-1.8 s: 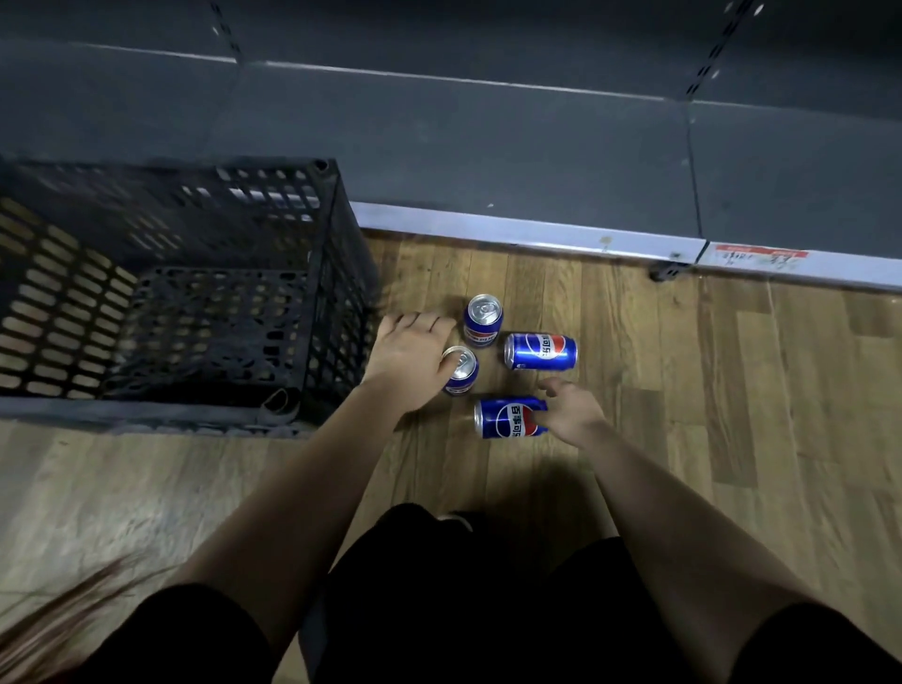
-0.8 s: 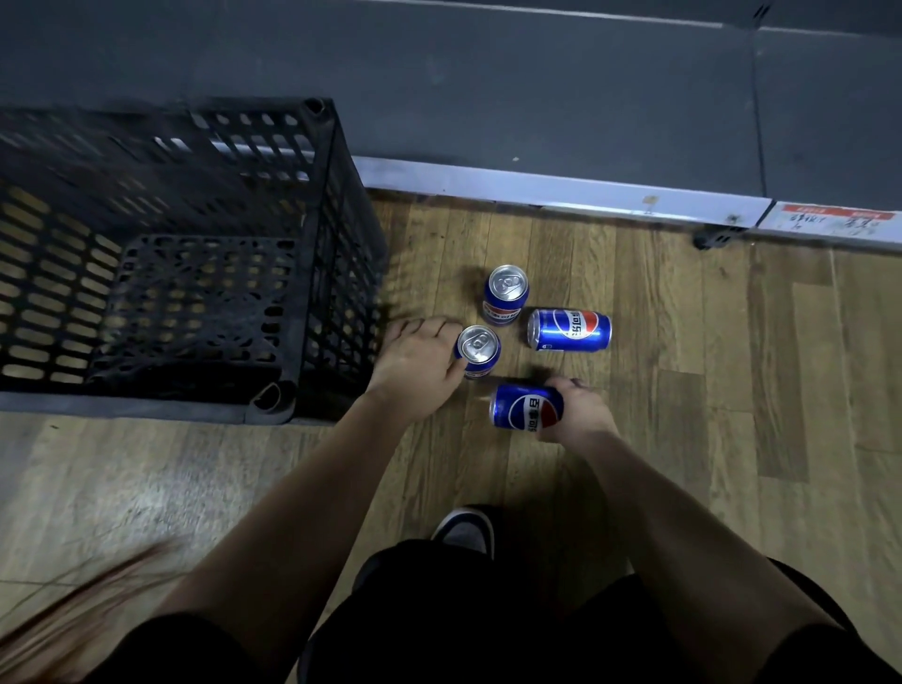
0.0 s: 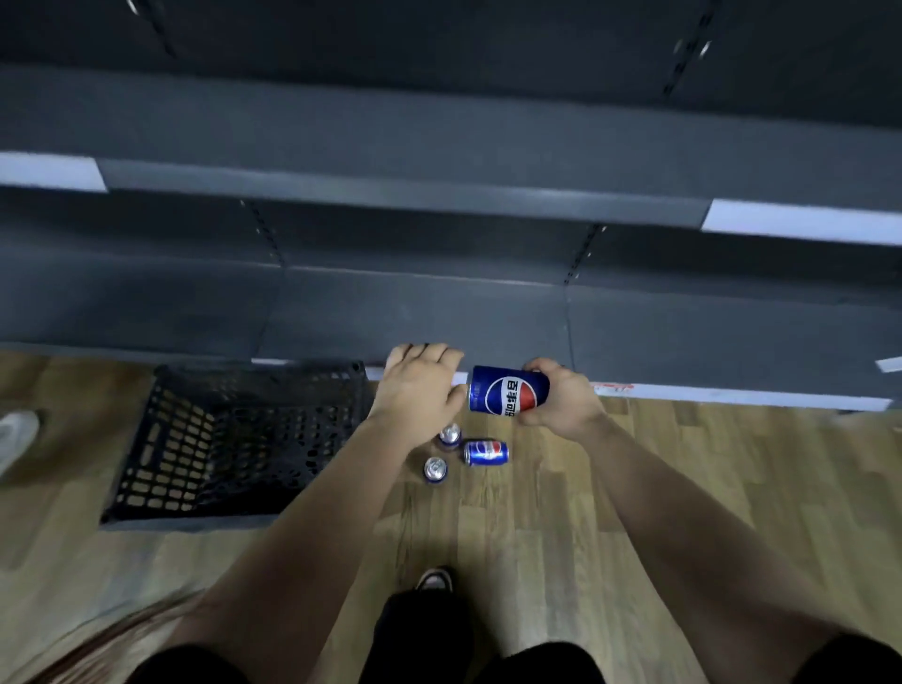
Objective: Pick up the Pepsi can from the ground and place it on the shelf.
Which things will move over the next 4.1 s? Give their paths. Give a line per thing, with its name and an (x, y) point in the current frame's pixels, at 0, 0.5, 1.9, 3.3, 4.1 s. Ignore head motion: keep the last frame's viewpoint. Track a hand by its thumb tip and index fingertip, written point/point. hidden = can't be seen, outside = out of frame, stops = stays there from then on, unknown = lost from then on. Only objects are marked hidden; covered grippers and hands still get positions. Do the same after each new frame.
blue Pepsi can: (507, 392) (583, 48) outside outside outside
left hand: (465, 378)/(461, 344) (530, 112)/outside outside outside outside
right hand: (518, 428)/(522, 379) (583, 144)/(600, 54) outside outside outside

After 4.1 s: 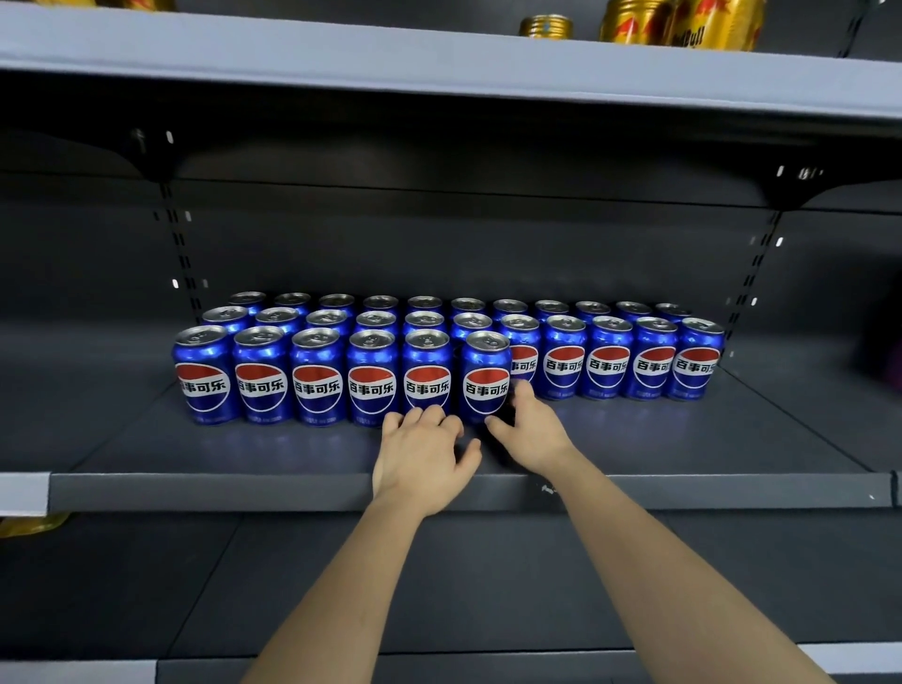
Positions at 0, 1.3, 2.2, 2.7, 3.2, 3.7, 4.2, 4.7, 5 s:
left hand: (476, 436)/(460, 435) (615, 598)/(588, 549) outside outside outside outside outside outside outside
right hand: (489, 419)/(507, 393) (657, 581)/(649, 523) outside outside outside outside outside outside outside

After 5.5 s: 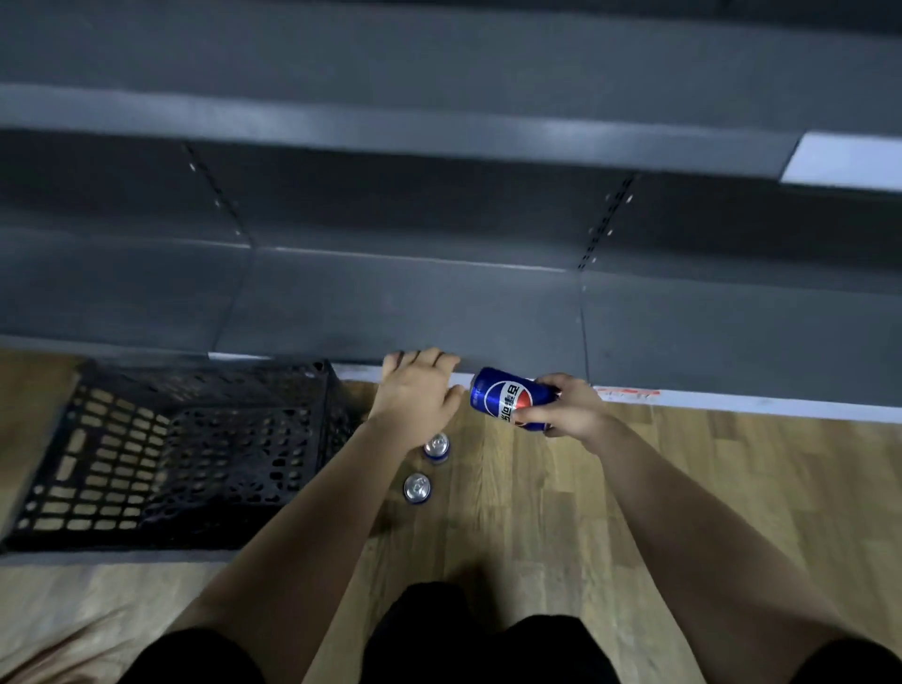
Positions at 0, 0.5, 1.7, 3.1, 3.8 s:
blue Pepsi can: (513, 399) (781, 3) hidden hidden hidden
left hand: (458, 382)/(456, 353) (650, 129)/outside unknown
right hand: (515, 421)/(528, 392) (744, 102)/(726, 82) unknown

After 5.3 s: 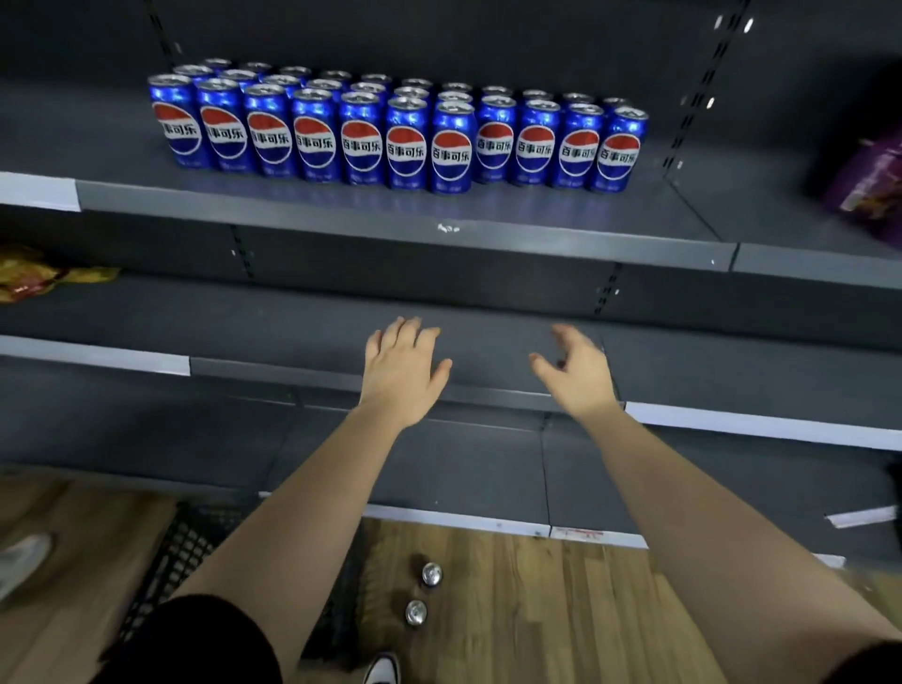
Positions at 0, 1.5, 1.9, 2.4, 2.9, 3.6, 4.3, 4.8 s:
blue Pepsi can: (431, 575) (431, 575) (431, 575) (429, 581) (429, 583) (449, 509) (474, 334) (525, 213)
left hand: (446, 357)/(434, 326) (405, 547)/(399, 531) (401, 563)/(393, 548) (397, 581)/(390, 562) (389, 587)/(383, 571) (412, 522)/(407, 495) (435, 352)/(429, 315) (463, 257)/(462, 218)
right hand: (534, 359)/(549, 331) (450, 580)/(456, 556) (437, 597)/(443, 570) (428, 597)/(435, 561) (425, 594)/(436, 570) (439, 506)/(457, 498) (472, 321)/(492, 306) (524, 186)/(538, 175)

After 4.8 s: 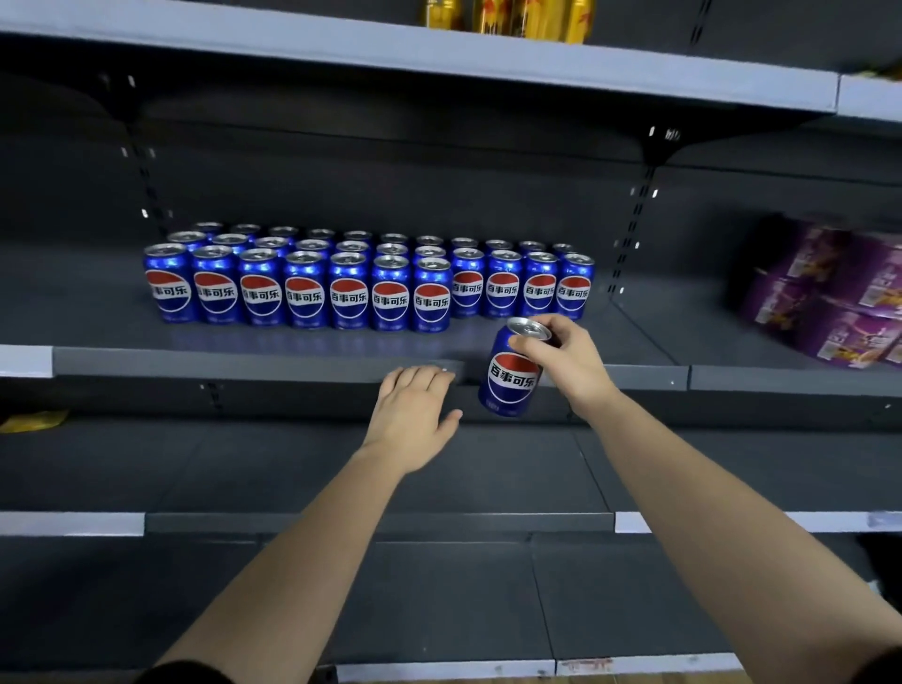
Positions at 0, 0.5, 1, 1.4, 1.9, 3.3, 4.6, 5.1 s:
blue Pepsi can: (514, 367) (503, 313) (495, 312) (482, 306) (472, 302) stops
left hand: (458, 404)/(453, 366) (462, 346)/(453, 320) (458, 337)/(449, 323) (459, 335)/(446, 328) (458, 337)/(446, 332) (433, 496)/(425, 471) outside outside
right hand: (511, 342)/(519, 329) (497, 287)/(511, 276) (480, 330)/(500, 290) (468, 324)/(496, 295) (465, 324)/(489, 299) (509, 487)/(526, 464) outside outside

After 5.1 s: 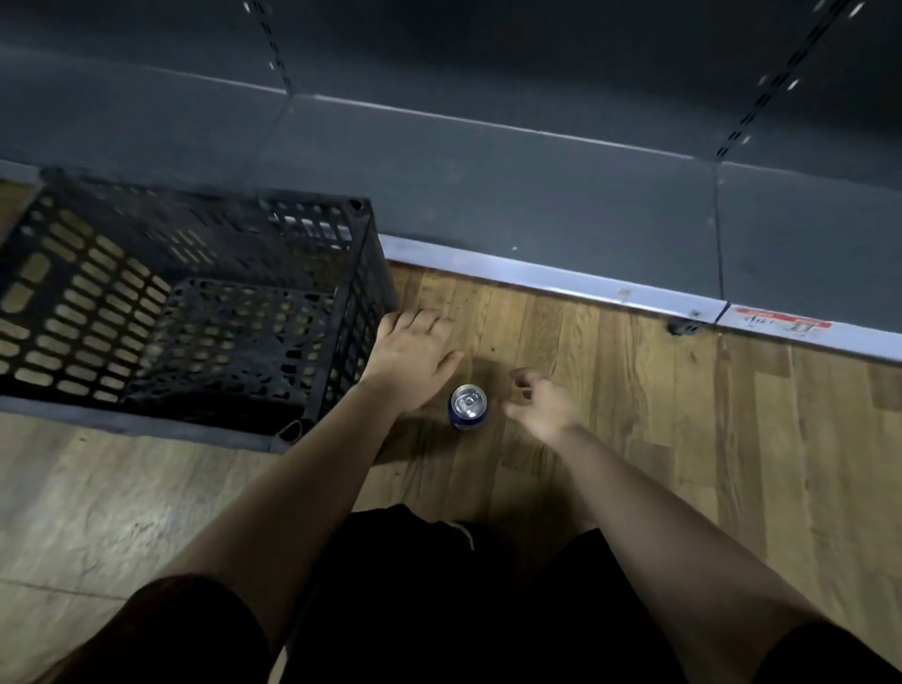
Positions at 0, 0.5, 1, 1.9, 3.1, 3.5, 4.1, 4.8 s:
left hand: (458, 350)/(450, 322) (431, 385)/(425, 360) (437, 370)/(434, 346) unknown
right hand: (498, 405)/(513, 377) (459, 430)/(480, 396) (465, 420)/(487, 379) unknown

